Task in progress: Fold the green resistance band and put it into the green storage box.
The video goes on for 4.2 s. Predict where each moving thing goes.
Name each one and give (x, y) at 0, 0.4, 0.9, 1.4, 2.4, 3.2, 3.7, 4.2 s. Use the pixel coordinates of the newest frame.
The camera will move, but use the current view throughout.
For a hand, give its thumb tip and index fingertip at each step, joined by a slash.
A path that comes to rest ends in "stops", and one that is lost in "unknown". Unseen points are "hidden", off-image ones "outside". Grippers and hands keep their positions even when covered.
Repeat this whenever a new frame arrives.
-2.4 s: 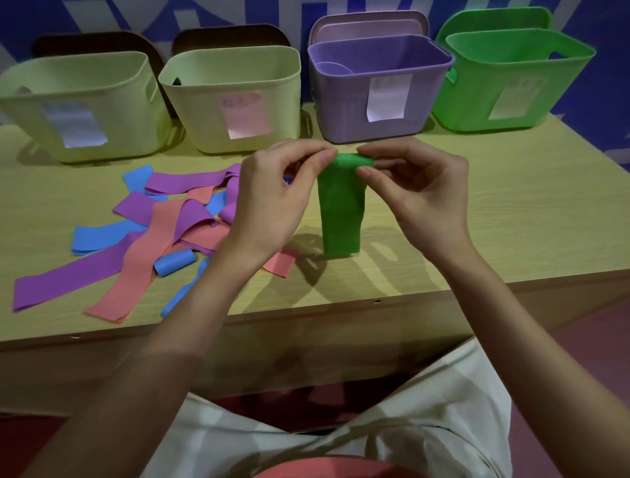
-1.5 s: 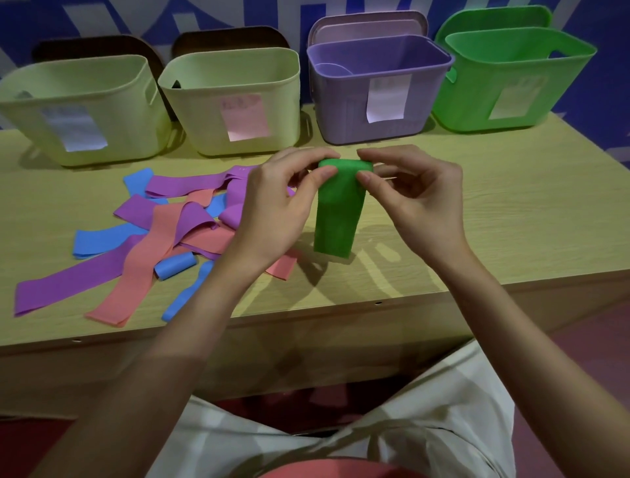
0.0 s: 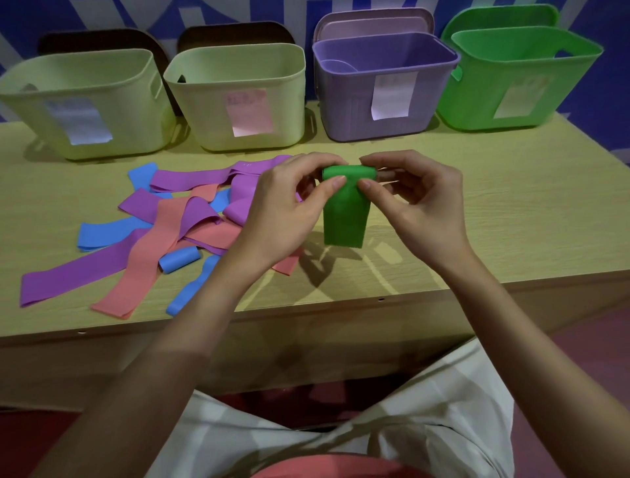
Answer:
green resistance band: (346, 202) (352, 203) (347, 203) (340, 207) (355, 202) (358, 200) (358, 200) (368, 191)
left hand: (338, 178)/(344, 165) (348, 196)/(347, 163) (342, 187)/(344, 170) (334, 186)/(338, 176) (348, 189)/(345, 171) (351, 186)/(349, 162) (342, 177)/(346, 174) (358, 182)/(360, 160)
right hand: (360, 183)/(364, 160) (363, 187)/(367, 164) (364, 181)/(363, 169) (353, 194)/(354, 169) (371, 181)/(359, 193) (368, 191)/(366, 165) (367, 188)/(366, 170) (382, 178)/(381, 162)

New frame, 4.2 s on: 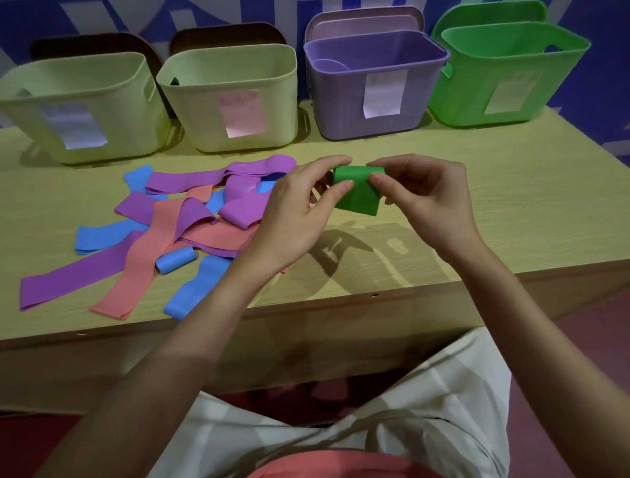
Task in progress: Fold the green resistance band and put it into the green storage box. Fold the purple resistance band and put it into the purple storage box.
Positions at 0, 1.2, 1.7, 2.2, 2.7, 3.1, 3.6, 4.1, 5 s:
green resistance band: (358, 188) (380, 162) (395, 129) (439, 18) outside (486, 53) (469, 86) hidden hidden
left hand: (349, 180)/(350, 158) (367, 156)/(369, 161) (387, 143)/(379, 131) (422, 38)/(414, 34) outside (463, 44)/(441, 43) (461, 55)/(434, 51) (460, 57)/(433, 49) (314, 64)/(306, 40)
right hand: (372, 176)/(371, 159) (387, 163)/(384, 146) (409, 127)/(409, 118) (452, 18)/(446, 10) outside (479, 42)/(493, 42) (459, 84)/(476, 68) (460, 87)/(470, 77) (389, 50)/(403, 15)

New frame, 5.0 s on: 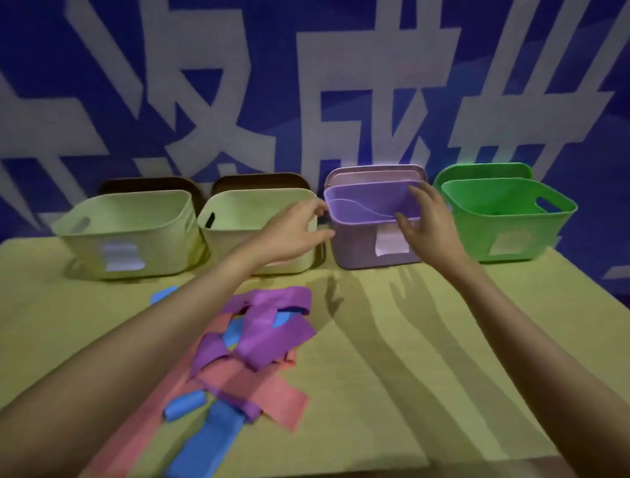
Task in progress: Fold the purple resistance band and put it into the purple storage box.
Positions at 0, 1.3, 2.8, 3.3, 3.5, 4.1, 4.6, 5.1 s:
purple resistance band: (246, 300) (257, 291) (333, 331) (343, 326) (358, 330) (364, 345) (359, 349) (357, 357)
left hand: (333, 231)/(327, 208) (257, 306)/(255, 273) (259, 303)/(260, 297) (275, 276)/(273, 269) (303, 263)/(315, 262) (340, 280)/(347, 284) (349, 357)/(352, 356) (364, 411)/(356, 395)
right hand: (398, 216)/(409, 190) (278, 279)/(283, 264) (401, 300)/(401, 310) (412, 336)/(418, 325) (417, 358)/(417, 357) (389, 392)/(385, 395) (382, 402)/(384, 412) (381, 403)/(372, 398)

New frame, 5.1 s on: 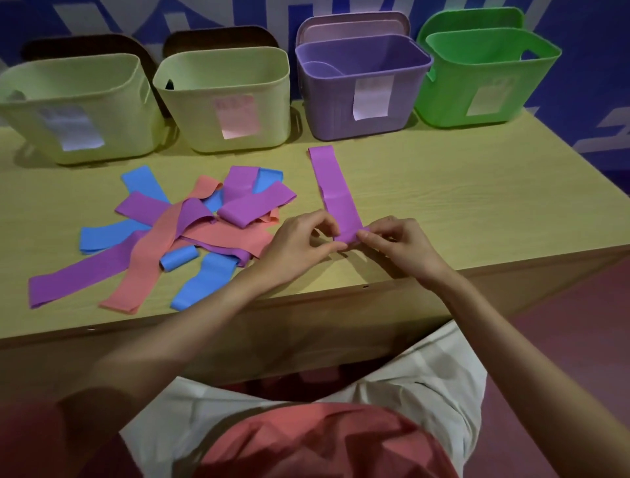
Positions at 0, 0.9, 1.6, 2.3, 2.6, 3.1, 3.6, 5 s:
left hand: (343, 245)/(336, 234) (345, 264)/(340, 254) (346, 258)/(341, 252) (346, 257)/(339, 253) (344, 253)/(340, 250) (344, 253)/(337, 250) (342, 243)/(340, 235) (340, 236)/(338, 233)
right hand: (358, 234)/(350, 230) (359, 260)/(361, 252) (361, 257)/(363, 252) (360, 252)/(362, 248) (358, 257)/(360, 249) (359, 248)/(359, 245) (358, 249)/(360, 240) (355, 236)/(356, 232)

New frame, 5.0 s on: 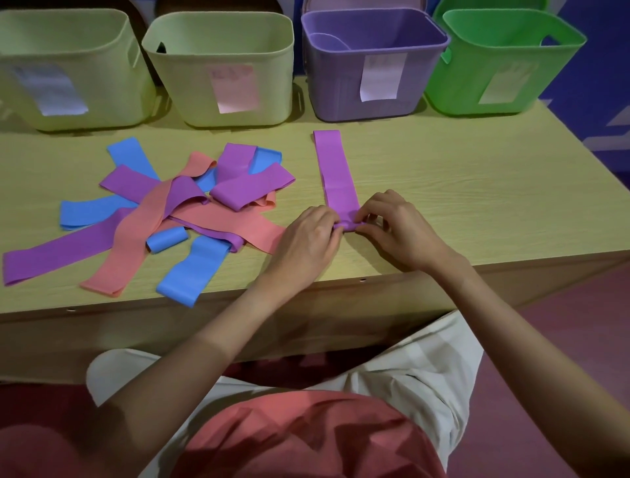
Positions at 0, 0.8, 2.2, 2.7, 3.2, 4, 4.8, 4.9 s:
left hand: (340, 225)/(338, 222) (337, 218)/(334, 214) (332, 203)/(334, 195) (330, 191)/(331, 182) (334, 159)/(338, 152) (326, 141)/(313, 119) (340, 149)/(332, 123) (334, 145)/(328, 122)
right hand: (356, 226)/(356, 222) (351, 224)/(355, 215) (353, 214)/(351, 200) (355, 191)/(354, 182) (355, 171)/(360, 161) (370, 141)/(373, 121) (376, 137)/(370, 133) (371, 138)/(368, 130)

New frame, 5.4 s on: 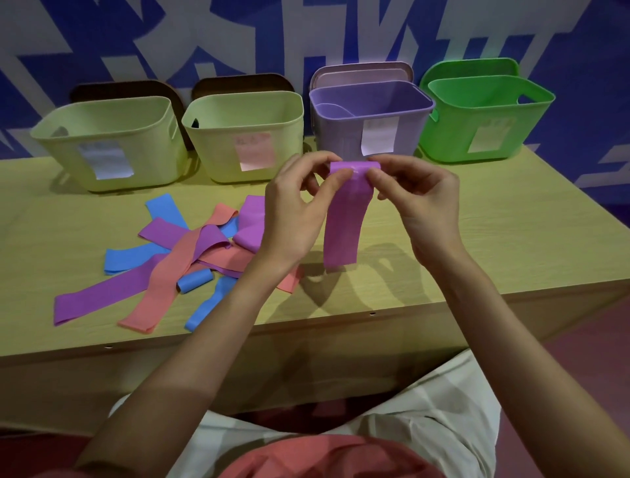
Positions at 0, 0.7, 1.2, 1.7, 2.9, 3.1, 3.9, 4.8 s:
purple resistance band: (346, 210) (337, 209) (339, 214) (334, 206) (341, 208) (342, 225) (337, 215) (338, 214)
left hand: (345, 169)/(337, 161) (340, 179)/(337, 160) (339, 181)/(329, 156) (322, 174)/(312, 149) (336, 183)/(336, 176) (337, 187)/(336, 172) (338, 189)/(336, 162) (333, 187)/(332, 169)
right hand: (369, 174)/(371, 161) (362, 180)/(369, 158) (365, 182)/(369, 165) (360, 185)/(359, 173) (355, 192)/(357, 171) (355, 192)/(357, 170) (357, 191)/(358, 164) (349, 193)/(348, 168)

